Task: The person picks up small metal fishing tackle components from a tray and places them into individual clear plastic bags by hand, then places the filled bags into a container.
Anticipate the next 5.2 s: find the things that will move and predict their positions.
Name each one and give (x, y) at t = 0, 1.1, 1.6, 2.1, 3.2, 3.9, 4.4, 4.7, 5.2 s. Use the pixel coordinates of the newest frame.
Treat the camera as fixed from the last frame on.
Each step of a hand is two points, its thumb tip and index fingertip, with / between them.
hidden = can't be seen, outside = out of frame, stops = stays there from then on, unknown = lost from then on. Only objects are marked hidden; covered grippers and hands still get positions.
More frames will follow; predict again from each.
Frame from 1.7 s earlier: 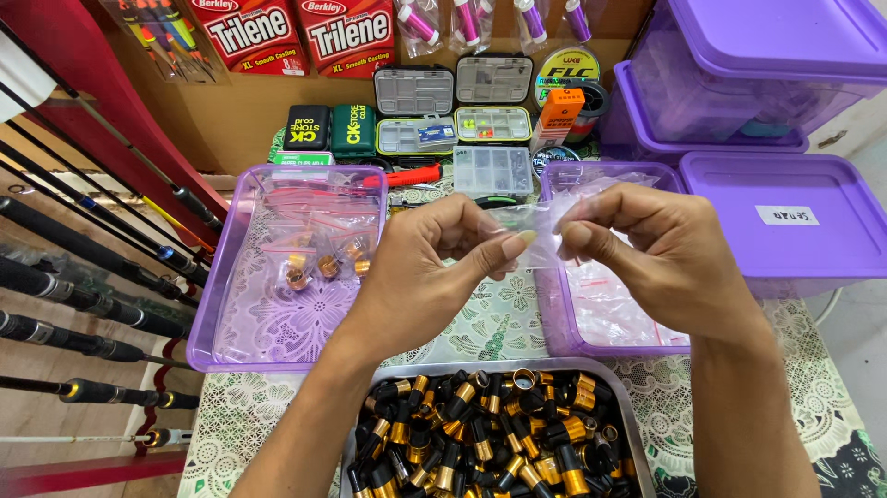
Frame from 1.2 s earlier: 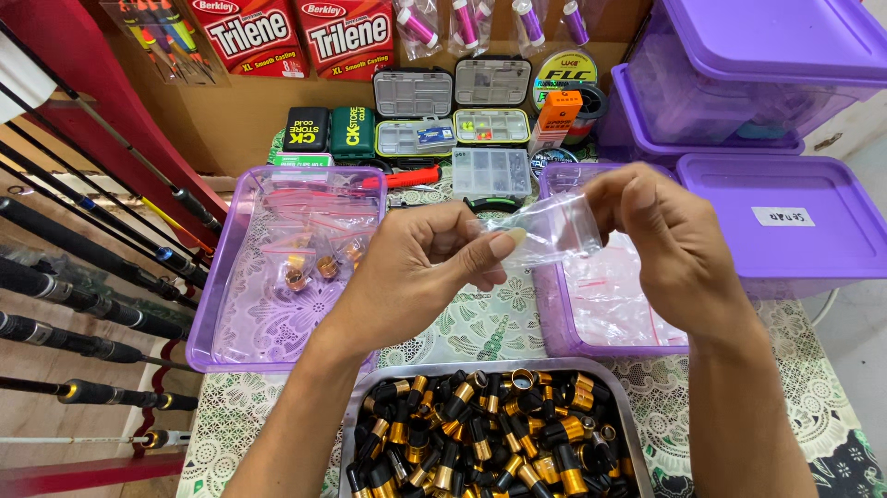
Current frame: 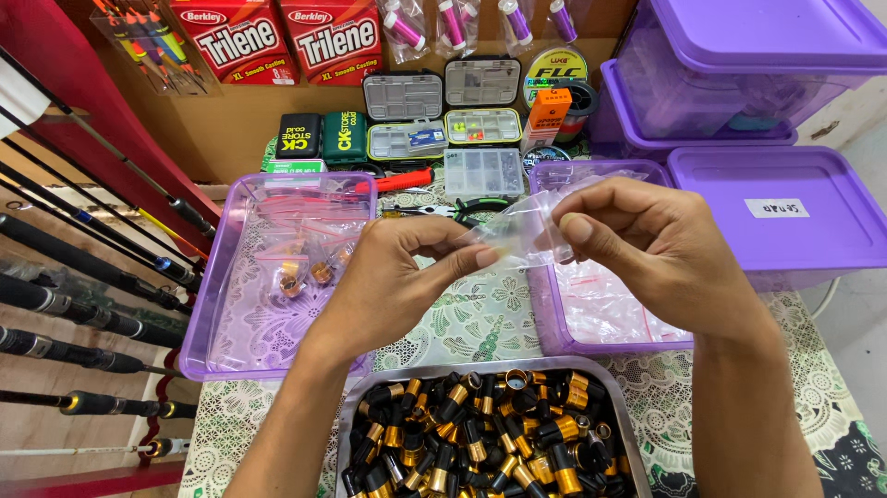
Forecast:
small clear zip bag: (524, 234) (505, 244) (500, 239) (491, 239) (492, 275) (461, 259) (452, 256) (455, 259) (462, 271)
left hand: (495, 254)/(492, 265) (478, 254)/(476, 257) (478, 249)/(474, 251) (489, 270)/(472, 239) (519, 310)/(518, 245) (491, 293)/(483, 229) (481, 293)/(474, 224) (485, 303)/(482, 230) (485, 314)/(485, 237)
right hand: (569, 228)/(553, 223) (577, 222)/(547, 243) (570, 234)/(540, 248) (519, 253)/(532, 259) (513, 293)/(500, 287) (561, 327)/(555, 301) (491, 427)/(486, 395) outside outside

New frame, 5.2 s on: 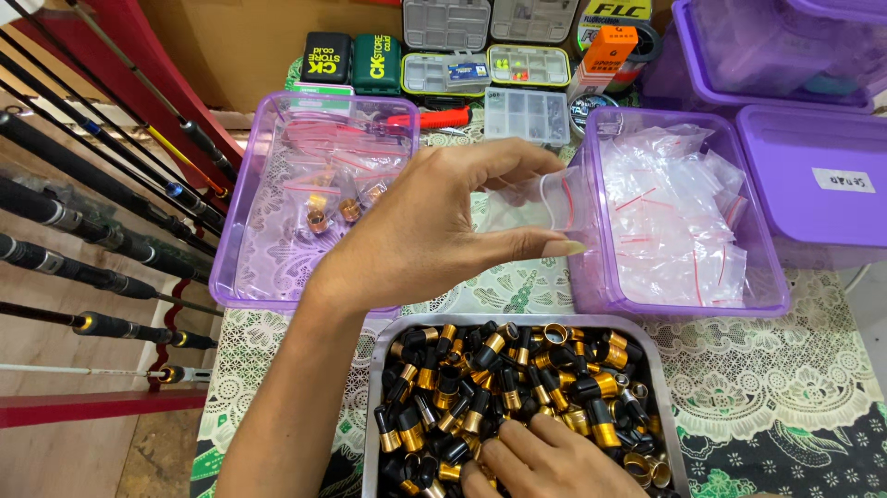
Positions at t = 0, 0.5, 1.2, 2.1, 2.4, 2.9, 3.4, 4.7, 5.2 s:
small clear zip bag: (541, 206) (542, 198) (579, 232) (595, 234) (594, 224) (597, 238) (608, 226) (586, 231) (587, 248)
gold and black metal cap: hidden (545, 411) (628, 218) (573, 253) (578, 254) (586, 256) (592, 245) (573, 253) (569, 265)
left hand: (569, 255)/(566, 171) (571, 245)/(570, 171) (596, 272)/(619, 236) (594, 215)/(614, 261) (603, 268)/(610, 270) (605, 231)/(600, 232) (592, 214)/(594, 212) (587, 207)/(576, 220) (592, 239)/(585, 236)
right hand: (467, 465)/(483, 470) (546, 430)/(525, 403) (646, 246)/(651, 198) (603, 264)/(583, 230) (620, 254)/(607, 244) (618, 253)/(606, 232) (631, 242)/(633, 190) (611, 238)/(620, 238) (611, 258)/(620, 247)

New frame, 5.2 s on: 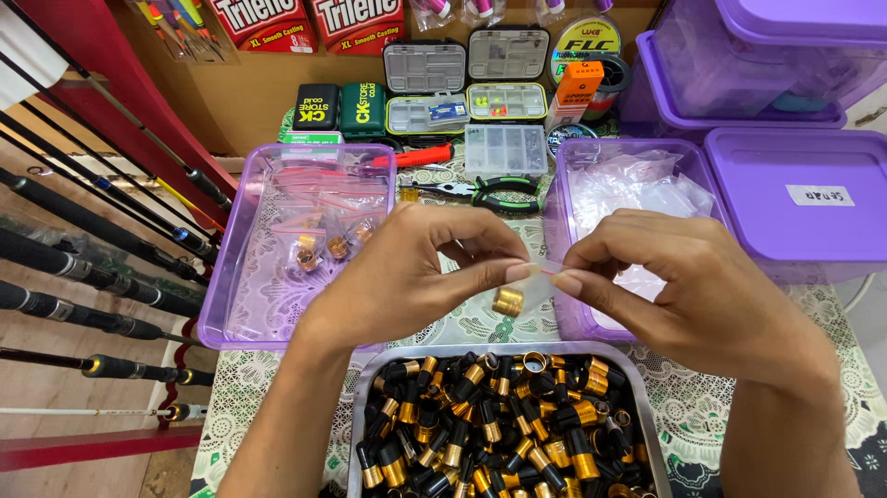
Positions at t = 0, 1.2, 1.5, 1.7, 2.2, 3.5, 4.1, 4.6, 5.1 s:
small clear zip bag: (518, 286) (283, 273) (286, 266) stops
gold and black metal cap: (507, 302) (289, 284) (291, 276) stops
small clear zip bag: hidden hidden hidden hidden hidden hidden (541, 260) (530, 254) (517, 241)
left hand: (532, 275)/(530, 271) (294, 260)/(296, 256) (279, 245)/(283, 254) (267, 245)/(268, 260) (282, 254)/(270, 231) (501, 283)/(486, 241) (527, 273)/(517, 277) (533, 268)/(522, 278) (531, 263)/(520, 248)
right hand: (562, 290)/(572, 278) (614, 279)/(607, 256) (611, 275)/(607, 254) (612, 271)/(606, 253) (664, 243)/(656, 221) (667, 283)/(677, 275) (565, 277)/(555, 243) (550, 248)/(563, 273) (585, 247)/(543, 246)

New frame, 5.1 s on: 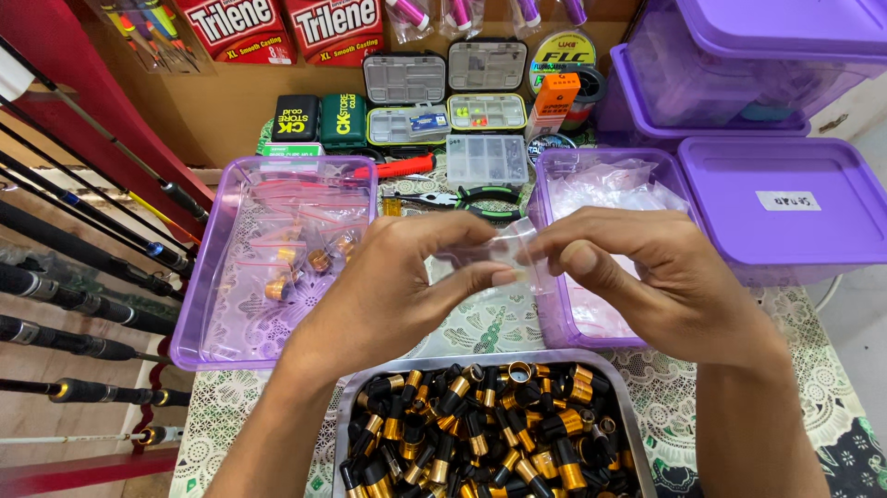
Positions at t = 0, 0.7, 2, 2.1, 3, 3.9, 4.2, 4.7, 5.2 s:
small clear zip bag: (499, 253) (502, 253) (487, 258) (489, 259) (497, 264) (505, 270) (500, 278) (512, 263) (518, 263)
gold and black metal cap: hidden hidden (539, 355) (550, 338) (528, 247) (522, 268) (516, 269) (507, 270) (519, 292)
left hand: (513, 276)/(503, 260) (535, 278)/(533, 215) (517, 299)/(517, 213) (516, 302)/(518, 218) (528, 301)/(540, 221) (526, 301)/(554, 241) (518, 273)/(564, 232) (540, 300)/(567, 281) (546, 267)/(564, 256)
right hand: (566, 259)/(525, 257) (557, 276)/(538, 221) (518, 371)/(508, 356) (540, 364)/(518, 337) (535, 271)/(536, 240) (535, 275)/(522, 258) (532, 292)/(514, 260) (546, 270)/(549, 263) (546, 264)/(536, 248)

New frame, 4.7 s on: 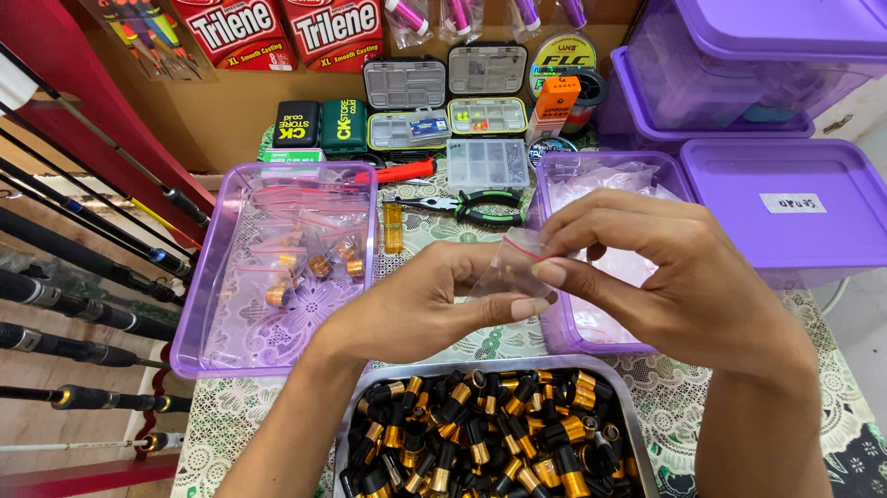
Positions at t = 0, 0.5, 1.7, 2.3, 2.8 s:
gold and black metal cap: (504, 277) (517, 300) (519, 288) (509, 290) (499, 287)
left hand: (538, 307)/(566, 288) (544, 275)/(562, 262) (515, 240)/(536, 231) (523, 243)/(523, 251) (516, 253)/(514, 257)
right hand: (544, 277)/(547, 270) (543, 271)/(534, 255) (548, 252)/(545, 246) (539, 259)/(539, 252) (548, 262)/(556, 258)

